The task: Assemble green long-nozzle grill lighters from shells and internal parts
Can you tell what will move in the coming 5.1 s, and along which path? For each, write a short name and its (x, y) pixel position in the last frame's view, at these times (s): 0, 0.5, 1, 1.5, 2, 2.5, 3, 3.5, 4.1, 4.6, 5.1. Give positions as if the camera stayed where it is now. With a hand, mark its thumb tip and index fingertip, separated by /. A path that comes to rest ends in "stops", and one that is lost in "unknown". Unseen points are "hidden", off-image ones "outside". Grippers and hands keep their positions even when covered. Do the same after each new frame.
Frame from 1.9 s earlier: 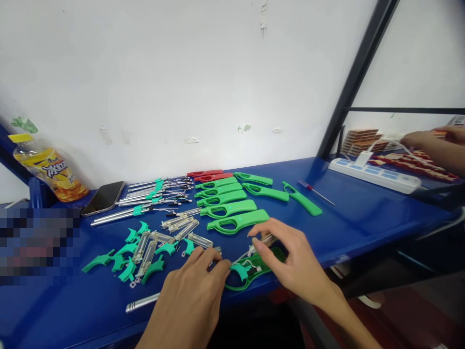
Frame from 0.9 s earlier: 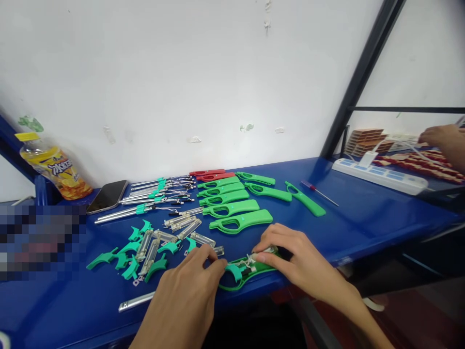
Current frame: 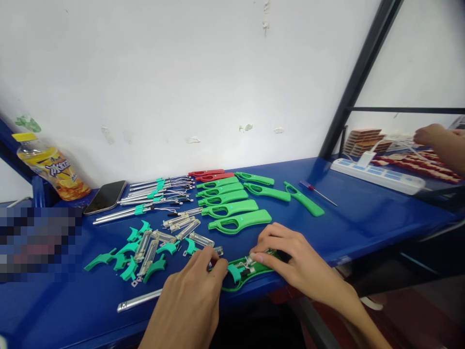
green lighter shell cover half: (305, 200) (305, 200) (305, 200) (305, 200) (305, 200) (308, 199) (275, 235) (246, 267) stops
left hand: (203, 275)/(224, 276) (200, 273)/(224, 270) (200, 274)/(226, 273) (204, 275)/(229, 267) (197, 282)/(228, 262) (212, 258)/(222, 261) (193, 247)/(206, 228) (203, 271)/(213, 276) (194, 272)/(214, 279) (198, 269)/(206, 288) (193, 277)/(210, 283)
right hand: (252, 254)/(253, 264) (253, 255)/(258, 266) (258, 253)/(251, 257) (262, 253)/(249, 257) (287, 219)/(277, 225) (310, 203)/(310, 202) (299, 246)/(291, 232) (270, 271)/(258, 259) (269, 273)/(255, 256) (265, 268)/(251, 261) (262, 271)/(257, 268)

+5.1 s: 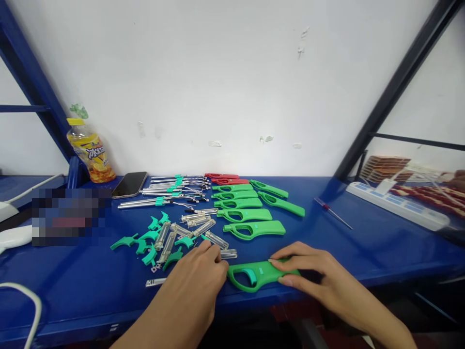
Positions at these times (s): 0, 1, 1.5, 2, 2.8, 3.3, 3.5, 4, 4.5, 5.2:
green long-nozzle lighter body: (256, 277) (267, 267) (277, 268) (282, 272) (285, 276) (286, 273) (287, 275) (285, 272) stops
green lighter shell cover half: (264, 271) (276, 264) (287, 265) (291, 270) (295, 273) (296, 271) (298, 273) (296, 269) (299, 267) (297, 272)
left hand: (208, 273)/(222, 282) (199, 252)/(211, 253) (238, 254)/(245, 251) (236, 263)/(255, 256) (243, 261)/(255, 267) (244, 259)/(259, 255) (247, 262)/(259, 256) (252, 269)/(256, 259) (258, 274)/(257, 264) (256, 266)/(256, 283)
right hand: (277, 278)/(271, 275) (279, 272)/(272, 256) (286, 271)/(279, 258) (293, 280)/(280, 258) (293, 282)/(281, 266) (291, 277)/(281, 271) (289, 280)/(279, 274) (288, 276)/(278, 265) (293, 276)/(288, 278) (296, 280)/(281, 272)

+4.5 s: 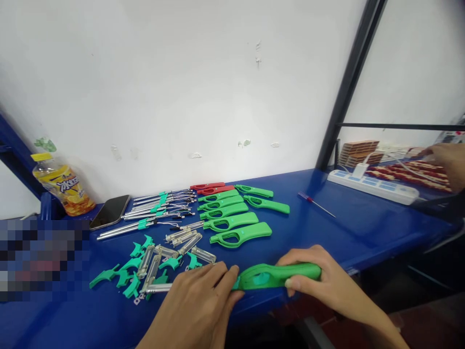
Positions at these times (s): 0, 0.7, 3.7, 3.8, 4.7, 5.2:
green long-nozzle lighter body: (269, 277) (266, 278) (233, 290) stops
left hand: (236, 287)/(241, 275) (235, 279)/(238, 296) (158, 304)/(188, 292) (150, 288)/(179, 276) (166, 257)/(176, 263) (167, 253)/(176, 257)
right hand: (278, 280)/(276, 282) (279, 284)/(269, 277) (264, 296)/(255, 274) (262, 295)/(254, 273) (275, 262)/(265, 259) (307, 196)/(303, 189)

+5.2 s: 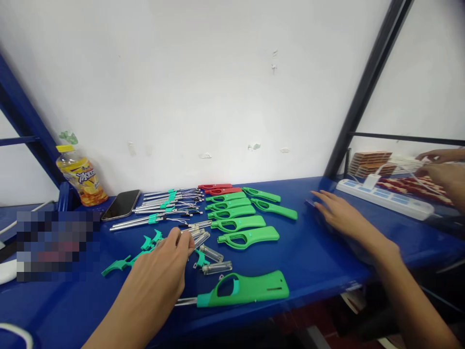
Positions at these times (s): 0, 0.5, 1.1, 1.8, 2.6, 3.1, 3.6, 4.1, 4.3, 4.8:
red and clear handled screwdriver: (309, 202) (302, 204) (271, 215) (239, 230) (239, 228) (240, 226) (243, 225) (246, 217) (244, 218) (243, 221)
left hand: (177, 249)/(184, 253) (187, 246)/(191, 253) (208, 227)/(201, 254) (212, 228)/(212, 252) (209, 228)/(209, 247) stops
right hand: (316, 203)/(311, 196) (316, 199)/(302, 194) (288, 214)/(305, 208) (251, 229)/(259, 222) (251, 226)/(260, 219) (252, 224)/(261, 217) (253, 220)/(265, 211) (256, 216)/(269, 205) stops

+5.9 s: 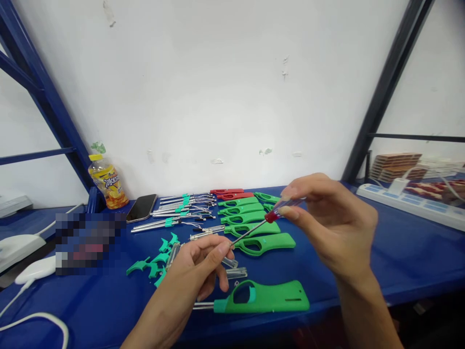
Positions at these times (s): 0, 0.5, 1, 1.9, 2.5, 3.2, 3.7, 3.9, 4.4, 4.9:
green long-nozzle lighter body: (257, 299) (257, 299) (257, 299) (257, 299) (259, 296) (275, 289) (279, 287) stops
red and clear handled screwdriver: (269, 218) (270, 217) (273, 217) (265, 232) (272, 228) stops
left hand: (235, 236)/(233, 257) (235, 234)/(234, 253) (244, 244)/(240, 258) (252, 260)/(246, 254) (220, 309)/(230, 299) (226, 278)/(232, 288) (226, 275)/(230, 286) (221, 271)/(225, 285) (214, 262)/(223, 264) (227, 248)/(232, 257)
right hand: (276, 206)/(287, 199) (279, 208)/(291, 199) (278, 204)/(287, 192) (265, 224)/(267, 211) (272, 220)/(273, 208) (269, 220)/(270, 209) (269, 220)/(270, 210) (269, 220)/(270, 211) (267, 220)/(268, 212) (267, 221)/(269, 215)

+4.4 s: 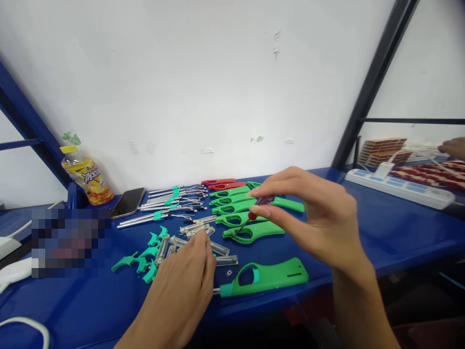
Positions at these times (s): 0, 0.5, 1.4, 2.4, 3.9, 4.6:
red and clear handled screwdriver: (252, 216) (252, 218) (248, 222) (246, 212) (265, 210) (327, 225)
left hand: (202, 254)/(212, 255) (214, 239)/(220, 247) (225, 230)/(221, 238) (208, 224)/(211, 228) (231, 238)/(218, 223) (306, 257)/(308, 241)
right hand: (251, 209)/(250, 200) (251, 210)/(252, 203) (253, 217)/(260, 212) (256, 208)/(266, 202) (268, 195)/(285, 188) (321, 210)/(322, 199)

